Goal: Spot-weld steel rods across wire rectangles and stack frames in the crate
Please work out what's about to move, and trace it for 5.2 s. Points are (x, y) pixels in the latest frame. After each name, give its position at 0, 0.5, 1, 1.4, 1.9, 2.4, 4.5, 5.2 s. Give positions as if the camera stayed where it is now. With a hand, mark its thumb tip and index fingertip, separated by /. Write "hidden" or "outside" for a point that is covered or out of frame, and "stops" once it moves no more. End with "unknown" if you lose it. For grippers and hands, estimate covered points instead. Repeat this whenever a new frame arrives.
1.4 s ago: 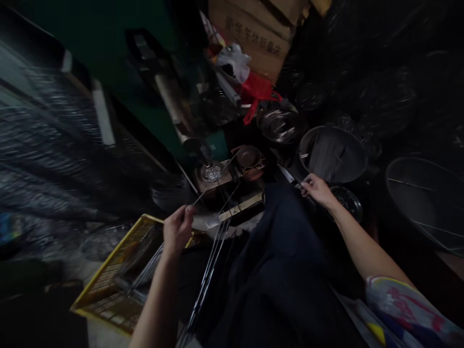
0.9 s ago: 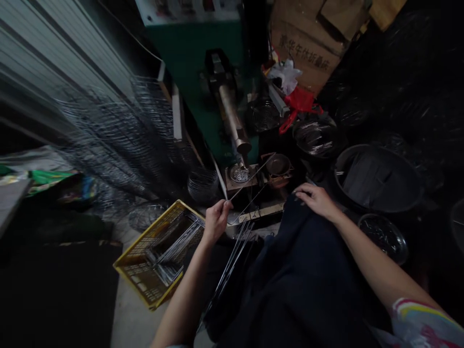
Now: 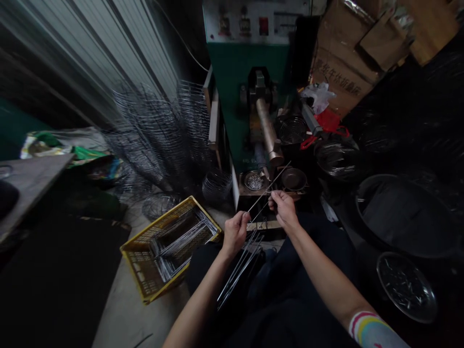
wire rectangle with welded crossbar: (265, 196) (267, 196) (269, 193) (268, 191) (266, 193) (272, 184) (182, 245) (185, 243)
left hand: (247, 214)/(250, 222) (249, 217)/(251, 224) (250, 215)/(252, 224) (249, 213)/(251, 221) (248, 209)/(251, 217) (253, 199)/(254, 208) (138, 293)/(143, 290) (205, 318)/(204, 320)
right hand: (272, 191)/(273, 196) (273, 193)/(274, 199) (273, 189)/(274, 194) (271, 188)/(273, 192) (270, 185)/(271, 190) (277, 181)/(279, 187) (266, 279)/(267, 273) (284, 258)/(282, 249)

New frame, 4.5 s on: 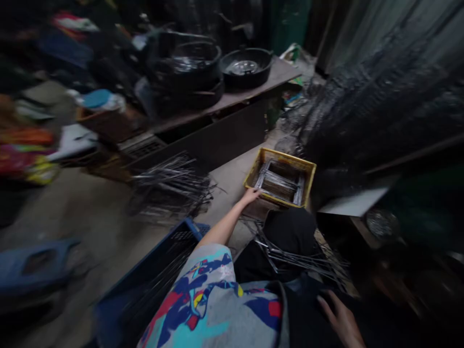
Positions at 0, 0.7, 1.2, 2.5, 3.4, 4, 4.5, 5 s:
rectangular wire frame: hidden (313, 266) (329, 274) (316, 249) (342, 250) (358, 269) (373, 288) (388, 269)
left hand: (269, 188)/(268, 189) (287, 256)/(284, 255) (302, 270)/(294, 269) (289, 239)/(284, 241) (338, 238)/(325, 235) unknown
right hand: (321, 300)/(319, 294) (372, 336)/(368, 322) outside (352, 256)/(346, 254) outside outside outside outside

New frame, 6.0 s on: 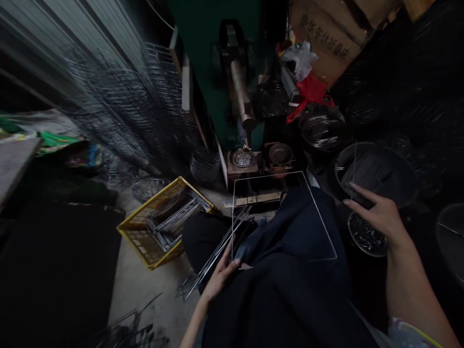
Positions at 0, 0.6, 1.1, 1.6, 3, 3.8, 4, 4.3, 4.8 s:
rectangular wire frame: (279, 217) (262, 204) (275, 200) (301, 205) (293, 212) (263, 191) (260, 191) (256, 192) (255, 188)
straight steel rod: (354, 172) (322, 174) (304, 156) (291, 148) (293, 142) (296, 191) (295, 187) (288, 190) (296, 189)
left hand: (239, 257)/(234, 236) (227, 253)/(218, 234) (221, 201)/(226, 192) (257, 179)/(261, 176) (266, 241)/(259, 223) (242, 230)/(233, 210) (238, 232)/(230, 212) (231, 236)/(224, 216) (233, 234)/(227, 214)
right hand: (347, 200)/(352, 184) (324, 216)/(322, 193) (304, 186)/(303, 169) (285, 158)/(290, 160) (299, 166)/(298, 157) (317, 214)/(307, 204) (317, 210)/(306, 201) (312, 211)/(302, 202) (316, 204)/(306, 199)

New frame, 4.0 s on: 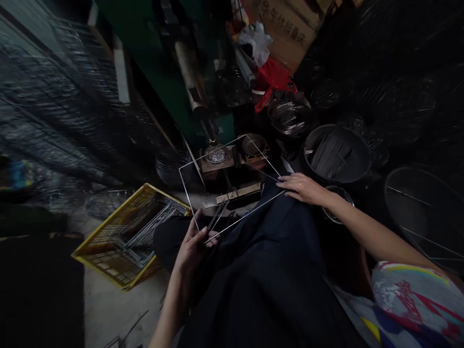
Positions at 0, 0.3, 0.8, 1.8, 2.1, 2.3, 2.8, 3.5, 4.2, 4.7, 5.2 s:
rectangular wire frame: (229, 184) (224, 186) (222, 182) (242, 191) (243, 191) (240, 191) (238, 190) (236, 190) (232, 185) (222, 164) (196, 116)
straight steel rod: (264, 174) (255, 179) (262, 176) (250, 189) (234, 187) (235, 188) (235, 185) (233, 184) (231, 181) (223, 164) (194, 114)
left hand: (210, 229)/(202, 211) (203, 235)/(196, 216) (205, 232)/(199, 214) (215, 233)/(211, 218) (212, 238)/(207, 221) (208, 241)/(203, 223) (206, 244)/(201, 224) (204, 247)/(197, 226) (202, 241)/(195, 221) (198, 214)/(190, 195) (168, 151)/(164, 140)
right hand: (286, 193)/(275, 186) (280, 195)/(270, 188) (282, 187)/(273, 184) (261, 235)/(246, 217) (257, 232)/(240, 216) (257, 234)/(240, 218) (260, 233)/(241, 219) (261, 233)/(241, 219) (255, 230)/(237, 215) (246, 202)/(233, 187) (222, 142)/(216, 129)

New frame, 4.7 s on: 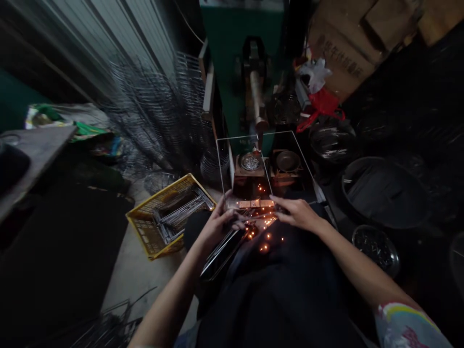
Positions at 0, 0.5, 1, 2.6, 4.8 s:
rectangular wire frame: (265, 172) (252, 128) (250, 126) (244, 130) (272, 178)
straight steel rod: (266, 172) (251, 126) (249, 125) (244, 129) (272, 178)
left hand: (236, 211)/(230, 192) (225, 152)/(222, 142) (222, 150)/(220, 140) (222, 160)/(217, 150) (264, 184)/(261, 188)
right hand: (278, 213)/(270, 196) (267, 153)/(265, 141) (266, 151)/(262, 142) (268, 151)/(268, 144) (376, 237)/(376, 236)

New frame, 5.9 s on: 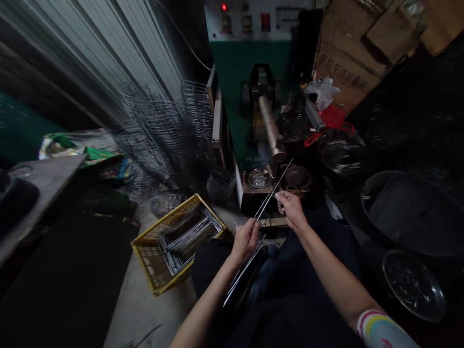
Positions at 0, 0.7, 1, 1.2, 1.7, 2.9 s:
small metal piece: (276, 194) (275, 186) (274, 183) (274, 182) (275, 181) hidden
left hand: (258, 224)/(262, 229) (259, 215)/(262, 220) (259, 211)/(263, 216) (259, 210)/(262, 214) (258, 208)/(260, 214) (257, 210)/(257, 215)
right hand: (276, 194)/(278, 199) (276, 187)/(277, 191) (275, 184)/(278, 188) (275, 182)/(278, 187) (275, 181)/(280, 188) (272, 246)/(273, 248)

